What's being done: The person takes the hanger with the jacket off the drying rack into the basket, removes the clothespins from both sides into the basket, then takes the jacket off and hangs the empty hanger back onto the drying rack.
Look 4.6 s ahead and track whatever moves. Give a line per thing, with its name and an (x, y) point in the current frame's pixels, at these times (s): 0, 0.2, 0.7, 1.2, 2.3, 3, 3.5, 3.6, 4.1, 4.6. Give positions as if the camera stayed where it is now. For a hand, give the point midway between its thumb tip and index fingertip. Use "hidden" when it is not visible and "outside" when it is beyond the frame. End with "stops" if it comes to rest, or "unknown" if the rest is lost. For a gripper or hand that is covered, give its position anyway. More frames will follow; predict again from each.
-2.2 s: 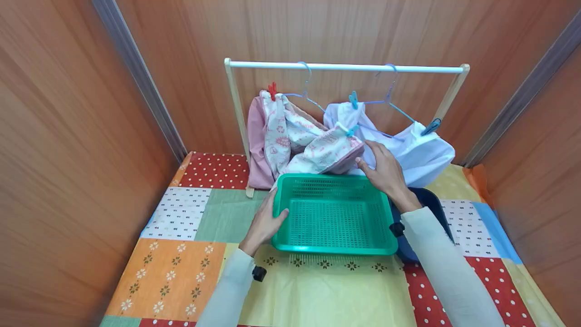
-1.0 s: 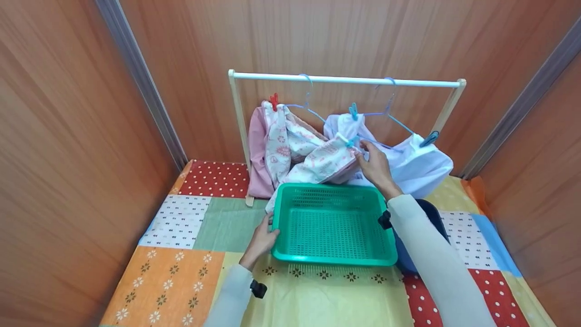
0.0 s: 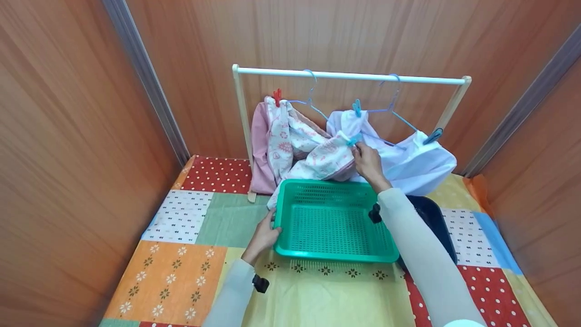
pink jacket with floral lining: (299, 149) (300, 148) (300, 148) (298, 148) (306, 135) (309, 144) (316, 150) (317, 152) (323, 157) (327, 164)
light blue wire hanger: (309, 112) (309, 111) (309, 112) (305, 110) (320, 96) (324, 108) (330, 117) (332, 118) (343, 130) (348, 146)
light blue clothespin: (354, 141) (352, 141) (354, 140) (353, 136) (373, 128) (381, 137) (391, 142) (395, 142) (404, 152) (408, 167)
red clothespin: (277, 97) (277, 97) (277, 97) (273, 97) (284, 82) (286, 91) (289, 103) (292, 106) (299, 117) (303, 133)
right hand: (350, 151) (348, 152) (348, 151) (346, 148) (362, 139) (372, 150) (384, 156) (389, 158) (397, 166) (402, 180)

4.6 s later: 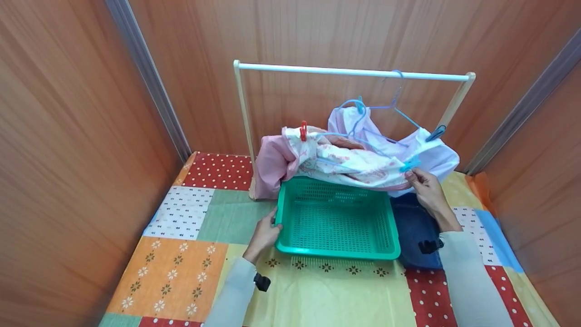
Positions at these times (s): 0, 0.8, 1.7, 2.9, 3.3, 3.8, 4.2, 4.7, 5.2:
pink jacket with floral lining: (327, 162) (325, 174) stops
light blue wire hanger: (349, 144) (343, 167) (336, 186) stops
light blue clothespin: (409, 165) (401, 181) (391, 192) (387, 196) stops
red clothespin: (303, 131) (299, 162) (295, 183) stops
left hand: (274, 215) (275, 216) (274, 217) (266, 202) (279, 190) (283, 192) stops
right hand: (403, 178) (396, 193) (387, 205) (385, 208) (384, 208) (384, 208) (382, 202) (386, 192) (386, 194)

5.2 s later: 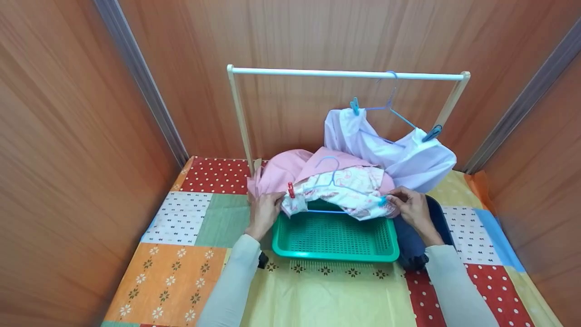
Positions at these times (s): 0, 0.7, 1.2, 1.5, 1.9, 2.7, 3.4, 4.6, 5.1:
light blue clothespin: (383, 200) (403, 195) (416, 202) (417, 216) (409, 234) stops
right hand: (384, 195) (400, 190) (409, 199) (409, 214) (408, 220) (387, 203) (332, 194) (282, 188) (282, 188)

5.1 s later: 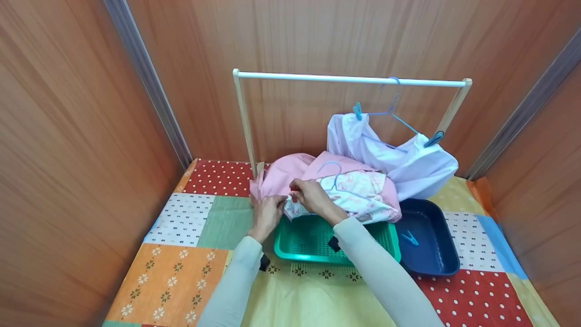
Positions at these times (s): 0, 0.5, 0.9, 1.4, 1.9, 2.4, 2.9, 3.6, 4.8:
pink jacket with floral lining: (326, 183) (326, 184) (326, 184) (327, 183) (325, 169) (323, 184) stops
light blue wire hanger: (336, 194) (336, 195) (336, 196) (337, 195) (350, 193) (331, 194) stops
red clothespin: (294, 195) (294, 197) (293, 197) (293, 188) (304, 181) (339, 180) (377, 182) (415, 203) (401, 239)
right hand: (285, 191) (286, 192) (286, 191) (284, 186) (294, 183) (328, 180) (367, 182) (405, 202) (410, 208)

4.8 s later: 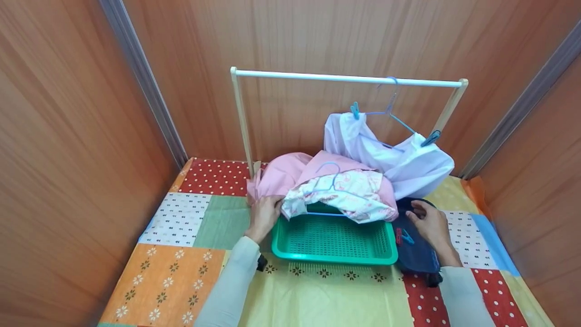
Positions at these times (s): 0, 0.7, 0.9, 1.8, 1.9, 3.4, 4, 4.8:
right hand: (406, 207) (375, 196) (368, 195) (361, 199) (362, 201) (383, 209) (386, 210) (389, 212)

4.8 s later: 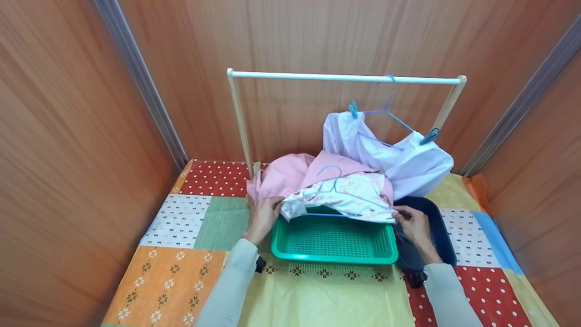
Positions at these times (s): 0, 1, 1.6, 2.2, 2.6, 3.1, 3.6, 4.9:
right hand: (389, 211) (391, 213) (393, 216) (391, 214) (393, 212) (391, 212) (389, 213) (381, 201)

